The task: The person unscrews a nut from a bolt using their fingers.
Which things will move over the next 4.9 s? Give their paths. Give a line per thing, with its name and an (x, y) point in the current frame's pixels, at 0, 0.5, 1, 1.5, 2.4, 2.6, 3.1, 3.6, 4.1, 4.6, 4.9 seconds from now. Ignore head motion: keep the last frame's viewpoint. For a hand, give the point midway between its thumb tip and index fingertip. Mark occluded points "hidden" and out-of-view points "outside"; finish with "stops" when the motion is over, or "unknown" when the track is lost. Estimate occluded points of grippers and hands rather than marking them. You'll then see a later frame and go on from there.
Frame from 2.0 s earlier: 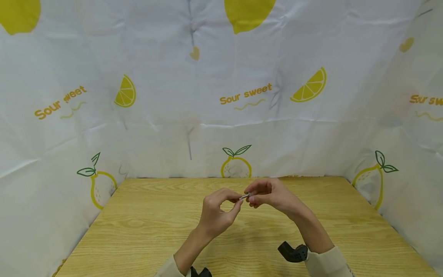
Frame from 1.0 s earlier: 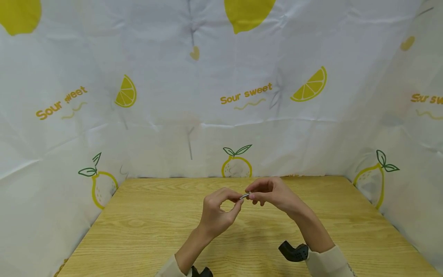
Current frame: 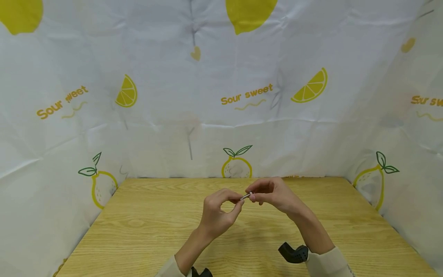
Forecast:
small silver bolt: (245, 197) (244, 194) (243, 195) (244, 195) (245, 193) (240, 190) (226, 178) (216, 172) (221, 177) (227, 197) (227, 206)
small silver nut: (250, 194) (249, 191) (249, 192) (250, 193) (239, 249) (239, 249) (239, 249) (205, 273) (217, 254) (248, 210) (254, 202)
left hand: (248, 201) (247, 199) (247, 199) (247, 199) (248, 197) (242, 193) (229, 182) (220, 177) (224, 180) (231, 199) (231, 208)
right hand: (253, 195) (253, 194) (254, 193) (254, 194) (249, 197) (251, 195) (216, 276) outside (220, 272) (249, 219) (257, 209)

